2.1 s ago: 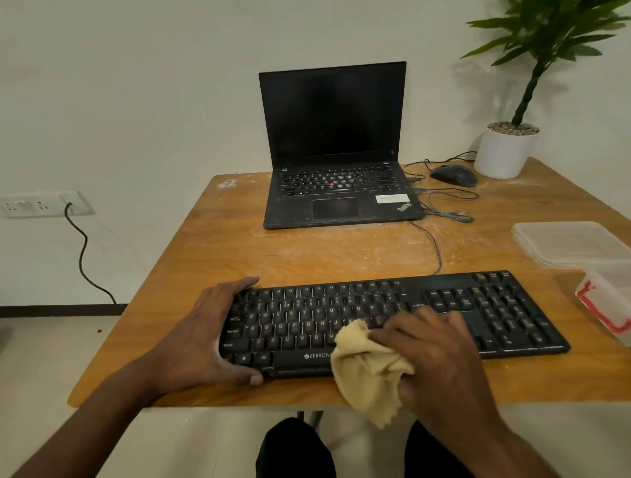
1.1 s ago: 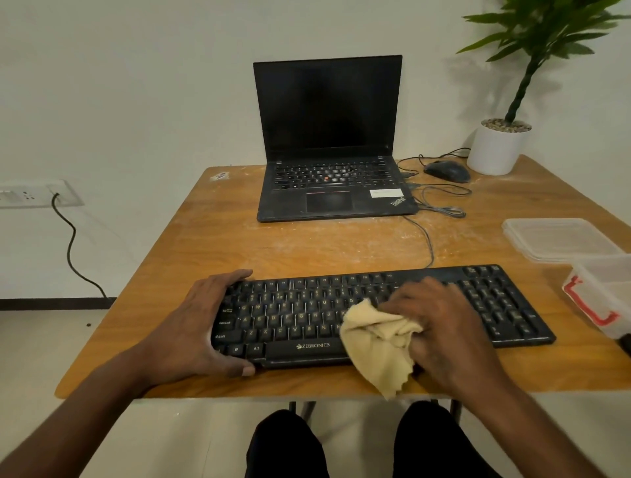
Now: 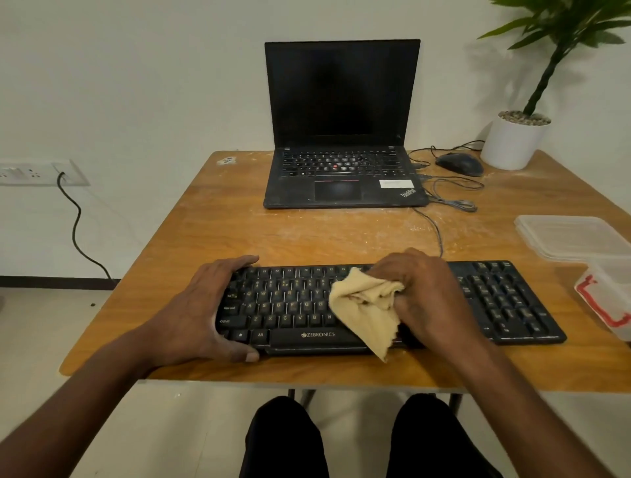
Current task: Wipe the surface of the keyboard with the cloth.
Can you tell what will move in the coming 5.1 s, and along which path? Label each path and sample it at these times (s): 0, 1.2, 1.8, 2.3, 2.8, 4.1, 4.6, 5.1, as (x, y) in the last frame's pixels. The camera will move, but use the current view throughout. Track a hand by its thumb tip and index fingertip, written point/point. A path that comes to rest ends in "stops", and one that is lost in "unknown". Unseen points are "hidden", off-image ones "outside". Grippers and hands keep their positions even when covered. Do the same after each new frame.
pale yellow cleaning cloth: (367, 306) (393, 276) (419, 274) (438, 276) (482, 269) (494, 286) (495, 296) (499, 320)
right hand: (386, 298)/(362, 274) (413, 267)/(387, 251) (437, 266)/(412, 250) (459, 267)/(430, 249) (510, 261)/(479, 242) (524, 279)/(491, 261) (518, 293)/(485, 271) (522, 319)/(488, 297)

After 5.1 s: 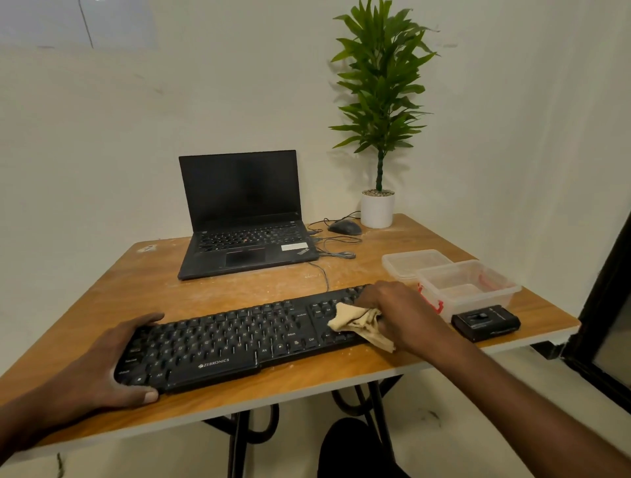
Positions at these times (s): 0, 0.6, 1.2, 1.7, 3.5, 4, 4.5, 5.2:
pale yellow cleaning cloth: (359, 323) (375, 330) (337, 341) (334, 343) (312, 321) (325, 313) (310, 305) (304, 307)
right hand: (373, 318)/(348, 307) (393, 325)/(369, 304) (341, 349)/(330, 320) (337, 348)/(329, 324) (327, 307)/(305, 299) (342, 293)/(313, 292) (321, 286)/(300, 284) (315, 295)/(295, 289)

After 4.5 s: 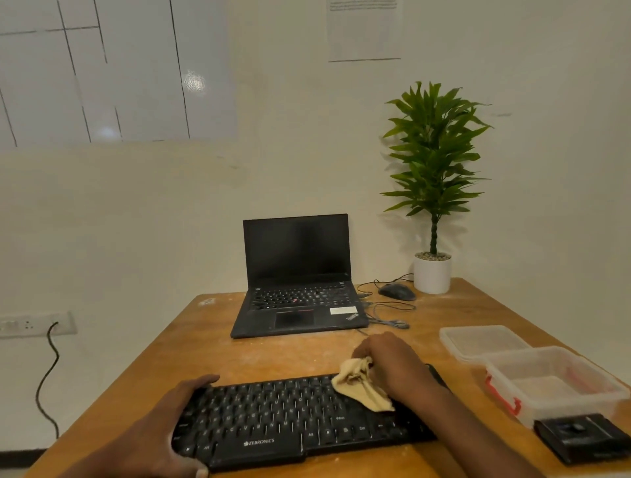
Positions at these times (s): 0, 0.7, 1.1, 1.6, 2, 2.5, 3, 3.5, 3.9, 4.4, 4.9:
pale yellow cleaning cloth: (359, 384) (353, 385) (366, 395) (386, 414) (396, 416) (398, 433) (413, 445) (443, 436) (434, 414) (425, 380) (414, 365)
left hand: (228, 462)/(228, 364) outside/(219, 371) (210, 476)/(219, 368) (208, 469)/(211, 368) (210, 471)/(214, 370) (213, 476)/(218, 368) outside/(218, 374) outside/(220, 383) outside/(221, 386) outside/(218, 392) outside/(219, 379)
right hand: (372, 364)/(349, 358) (364, 373)/(343, 364) (376, 387)/(353, 371) (403, 400)/(371, 383) (413, 397)/(381, 377) (402, 423)/(376, 407) (429, 460)/(403, 429) (466, 453)/(440, 422) (459, 409)/(437, 383) (448, 375)/(429, 360) (431, 352)/(406, 346)

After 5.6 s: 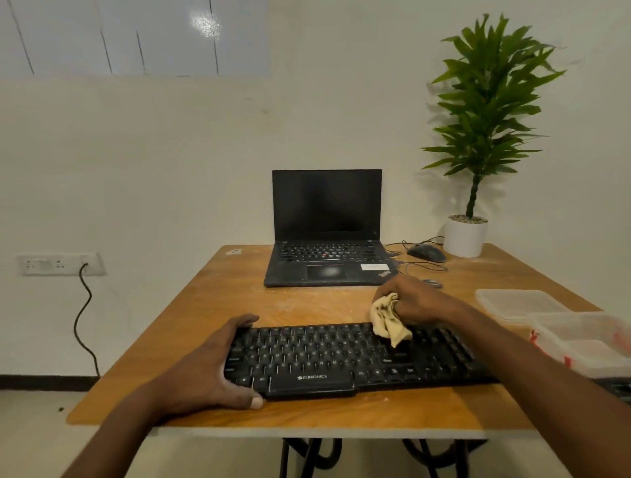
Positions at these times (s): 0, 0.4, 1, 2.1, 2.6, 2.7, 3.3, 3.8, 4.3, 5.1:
pale yellow cleaning cloth: (388, 318) (388, 322) (299, 326) (242, 362) (228, 387) (237, 403) (281, 416) (325, 420) (305, 426) (348, 392)
left hand: (261, 409)/(261, 315) (227, 402)/(234, 308) (229, 403)/(233, 312) (232, 400)/(226, 304) (231, 411)/(235, 309) (231, 409)/(235, 310) (230, 405)/(238, 316) (228, 404)/(237, 319) (229, 404)/(239, 320) (238, 403)/(245, 318)
right hand: (392, 308)/(371, 310) (391, 311)/(369, 313) (300, 314)/(280, 317) (236, 350)/(213, 349) (230, 376)/(200, 374) (243, 387)/(212, 388) (282, 425)/(266, 389) (340, 438)/(313, 400) (315, 429)/(293, 395) (358, 384)/(334, 354)

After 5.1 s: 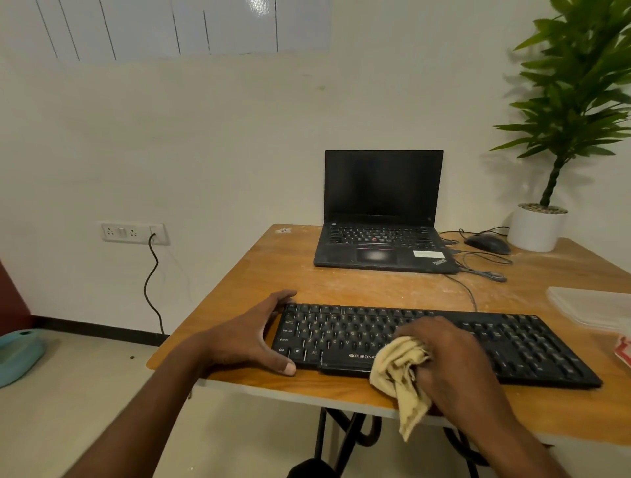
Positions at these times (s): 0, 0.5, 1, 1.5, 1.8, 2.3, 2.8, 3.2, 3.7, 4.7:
pale yellow cleaning cloth: (401, 376) (384, 344) (307, 349) (310, 322) (309, 352) (304, 348) (307, 338) (299, 312) (331, 312) (359, 339)
left hand: (292, 371)/(299, 293) (291, 372)/(299, 292) (295, 373)/(300, 289) (296, 371)/(300, 290) (294, 372)/(299, 291) (295, 374)/(298, 291) (297, 373)/(298, 290) (298, 371)/(304, 293) (295, 375)/(302, 295) (307, 378)/(311, 292)
right hand: (411, 369)/(389, 336) (407, 342)/(386, 320) (321, 337)/(309, 333) (319, 308)/(301, 297) (324, 346)/(302, 336) (321, 350)/(302, 338) (323, 341)/(311, 336) (324, 308)/(305, 299) (354, 306)/(336, 300) (381, 329)/(364, 316)

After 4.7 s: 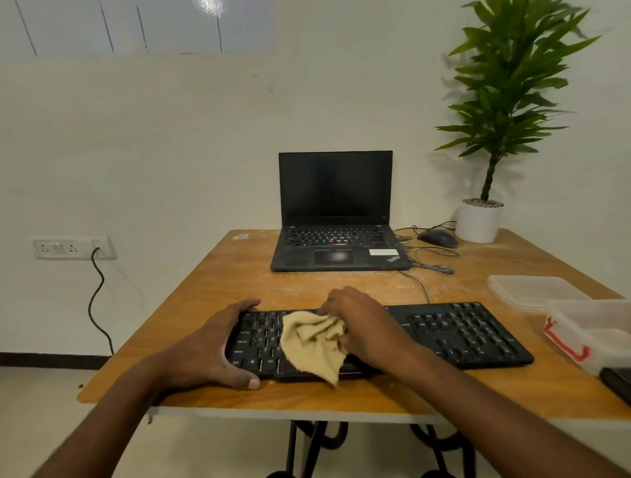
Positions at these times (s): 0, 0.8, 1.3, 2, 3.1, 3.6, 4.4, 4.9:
pale yellow cleaning cloth: (314, 343) (357, 343) (378, 324) (384, 335) (395, 326) (433, 325) (487, 347) (487, 359)
left hand: (258, 391)/(263, 300) (259, 389)/(265, 304) (259, 390)/(268, 301) (270, 389)/(273, 298) stops
right hand: (334, 331)/(318, 320) (378, 331)/(359, 322) (409, 318)/(382, 305) (414, 327)/(385, 312) (420, 321)/(391, 308) (455, 317)/(427, 303) (518, 337)/(486, 317) (522, 354)/(491, 326)

